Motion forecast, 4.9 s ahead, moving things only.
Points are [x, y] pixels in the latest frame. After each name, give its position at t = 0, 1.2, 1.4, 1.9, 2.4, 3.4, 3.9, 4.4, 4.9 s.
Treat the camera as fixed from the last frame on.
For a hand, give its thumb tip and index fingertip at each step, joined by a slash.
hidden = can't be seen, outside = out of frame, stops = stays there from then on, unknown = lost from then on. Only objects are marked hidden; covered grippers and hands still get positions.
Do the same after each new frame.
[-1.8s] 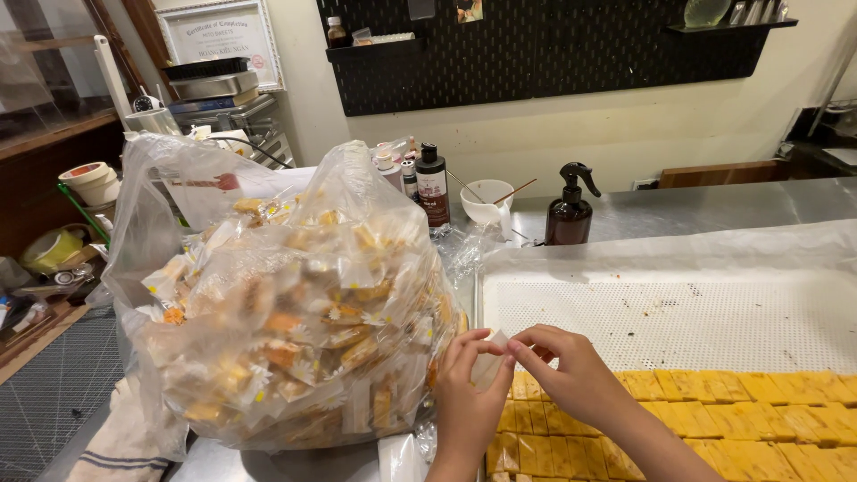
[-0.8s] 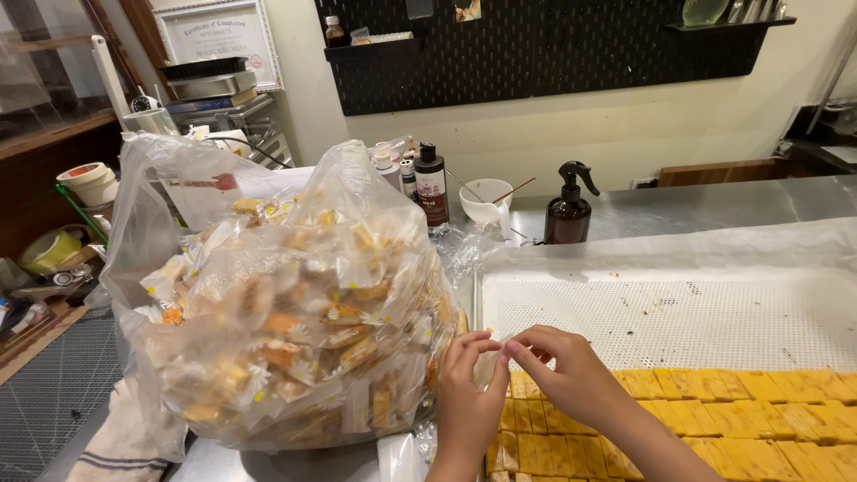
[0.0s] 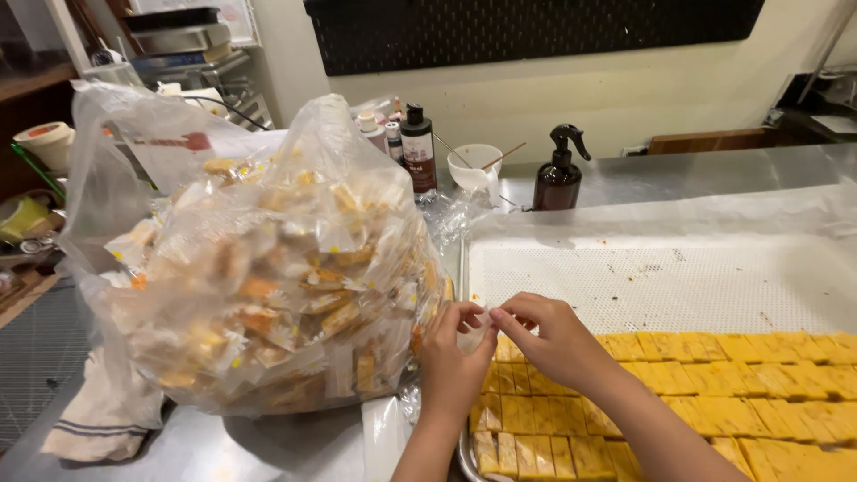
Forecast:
left hand: [494, 327]/[482, 317] [478, 313]/[469, 304] [483, 315]/[472, 306] [488, 319]/[479, 308] stops
right hand: [494, 314]/[491, 332] [510, 361]/[498, 340] [509, 365]/[501, 344] [507, 364]/[499, 341] [516, 362]/[503, 343] [527, 357]/[501, 346] [529, 354]/[504, 344] [529, 351]/[502, 339] [525, 355]/[496, 338]

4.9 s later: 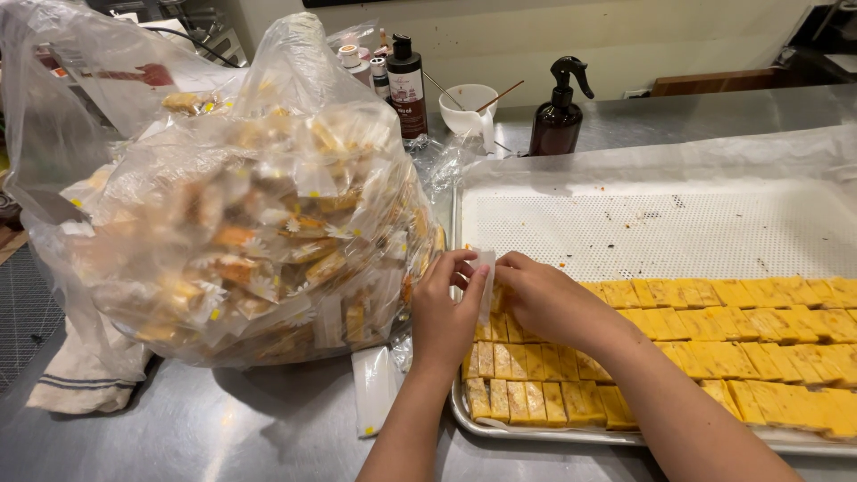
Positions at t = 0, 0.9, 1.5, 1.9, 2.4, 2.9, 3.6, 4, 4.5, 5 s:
small translucent candy wrapper: [485, 281] [482, 280] [477, 268] [481, 274] [501, 278] [501, 276] [501, 275] [502, 274] [501, 275] [492, 269]
yellow nougat piece: hidden [500, 293] [496, 280] [517, 231] [516, 232] [516, 233] [512, 240] stops
left hand: [484, 270]/[475, 259] [483, 267]/[472, 258] [478, 265]/[468, 256] [482, 263]/[473, 257] [503, 276]/[495, 267] [499, 275]/[492, 265] [500, 273]/[493, 266] [501, 275]/[493, 267] [500, 273]/[491, 266] [490, 268]/[484, 264]
right hand: [517, 302]/[489, 286] [502, 307]/[491, 290] [488, 294]/[497, 282] [515, 221]/[521, 226] [527, 215]/[522, 226] [523, 216]/[523, 225] [511, 227]/[514, 230] stops

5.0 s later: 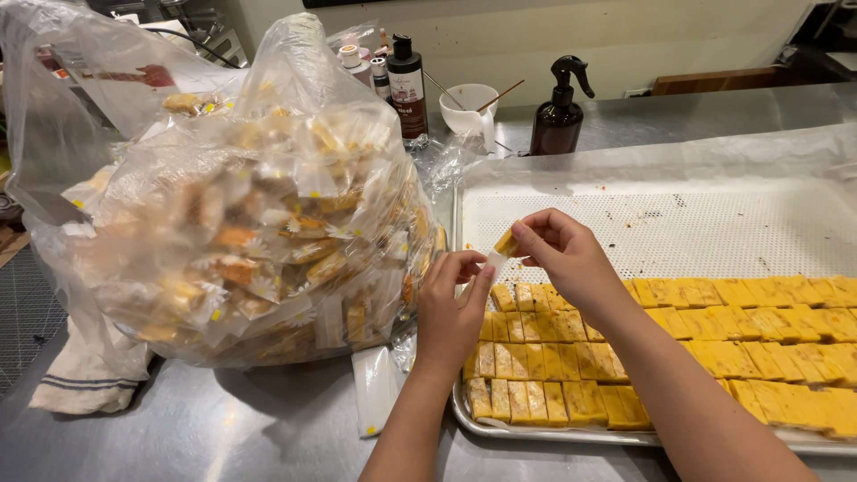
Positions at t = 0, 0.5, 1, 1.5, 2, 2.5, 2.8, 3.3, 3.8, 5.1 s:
small translucent candy wrapper: [493, 268] [491, 267] [477, 274] [478, 271] [475, 273] [478, 277] [480, 277] [480, 280] [482, 283] [498, 273]
yellow nougat piece: [508, 242] [503, 247] [498, 249] [493, 251] [488, 254] [485, 268] hidden hidden hidden [500, 269]
left hand: [491, 267]/[484, 263] [489, 265]/[484, 262] [490, 268]/[487, 264] [494, 272]/[482, 254] [492, 269]/[483, 252] [500, 275]/[488, 255] [500, 277]/[487, 256] [506, 278]/[493, 257] stops
right hand: [512, 226]/[513, 232] [501, 243]/[503, 242] [498, 249]/[491, 240] [507, 251]/[499, 224] [500, 247]/[497, 247] [496, 250]/[502, 267] [496, 251]/[502, 274] [493, 251]/[493, 279] [490, 255]/[483, 276] [514, 226]/[521, 229]

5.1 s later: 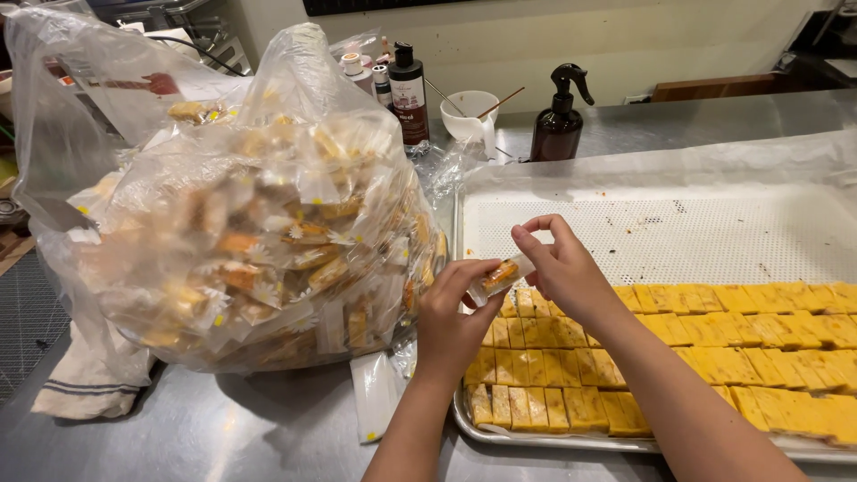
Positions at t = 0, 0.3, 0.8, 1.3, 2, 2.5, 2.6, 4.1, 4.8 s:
left hand: [508, 287]/[501, 262] [512, 293]/[506, 268] [490, 278]/[492, 267] [505, 278]/[504, 274] [504, 285]/[507, 287] [496, 279]/[497, 283] [496, 278]/[499, 282] unknown
right hand: [515, 231]/[522, 234] [516, 243]/[519, 233] [520, 235]/[523, 241] [504, 249]/[519, 278] [497, 262]/[508, 282] [501, 258]/[521, 284] [498, 259]/[523, 287] [493, 317]/[493, 304] [492, 317]/[493, 304]

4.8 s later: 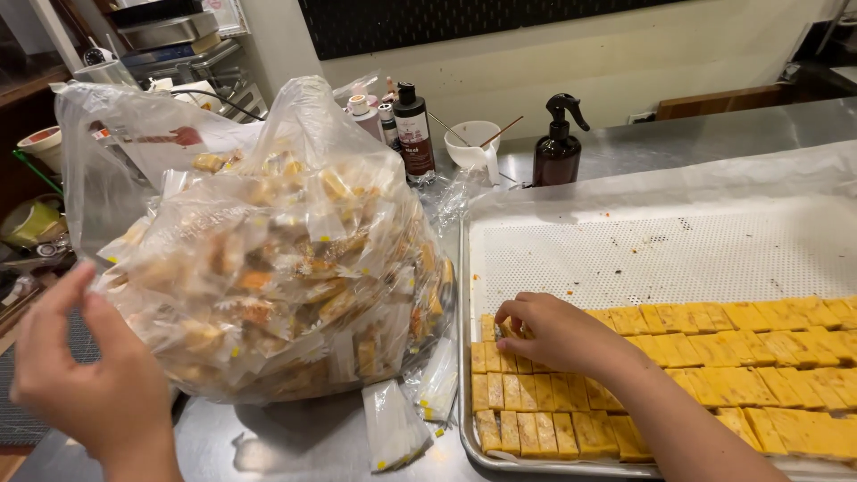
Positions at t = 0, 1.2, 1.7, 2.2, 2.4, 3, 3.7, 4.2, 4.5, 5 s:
small translucent candy wrapper: [394, 424] [395, 413] [438, 357] [489, 301] [474, 293] [483, 281] [476, 299] [488, 300] [493, 327] [488, 318]
left hand: [89, 305]/[95, 272] [412, 419]/[415, 412] [407, 363]/[419, 370] [464, 295]/[473, 297] [438, 289]/[447, 290] [459, 290]/[467, 284] [454, 290]/[465, 298] [485, 302]/[481, 326] [498, 312]/[506, 309] [493, 308]/[494, 311]
right hand: [499, 345]/[499, 331] [496, 346]/[498, 333] [501, 322]/[496, 318] [522, 267]/[502, 264] [492, 292]/[497, 308] [509, 283]/[513, 290] [493, 296]/[491, 294] [502, 285]/[502, 256] [499, 295]/[493, 259] [493, 298]/[484, 293]

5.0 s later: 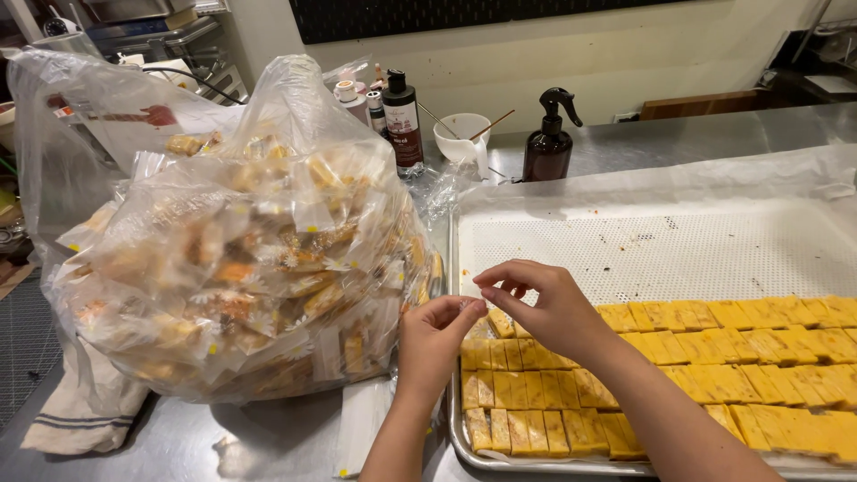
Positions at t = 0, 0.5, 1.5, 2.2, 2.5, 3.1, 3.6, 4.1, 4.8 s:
small translucent candy wrapper: [478, 315] [469, 326] [475, 319] [458, 319] [457, 319] [470, 316] [477, 312] [474, 325] [479, 325]
left hand: [484, 304]/[484, 307] [472, 296]/[477, 300] [479, 304]/[476, 306] [462, 292]/[459, 298] [462, 293]/[459, 298] [474, 304]/[477, 297] [478, 303]/[472, 276] [471, 310]/[473, 292] [477, 307]/[481, 301]
right hand: [484, 293]/[474, 289] [483, 296]/[471, 282] [487, 298]/[478, 287] [485, 300]/[464, 275] [486, 298]/[464, 279] [478, 302]/[473, 312] [486, 294]/[480, 298] [493, 287]/[494, 314] [475, 322]/[486, 336]

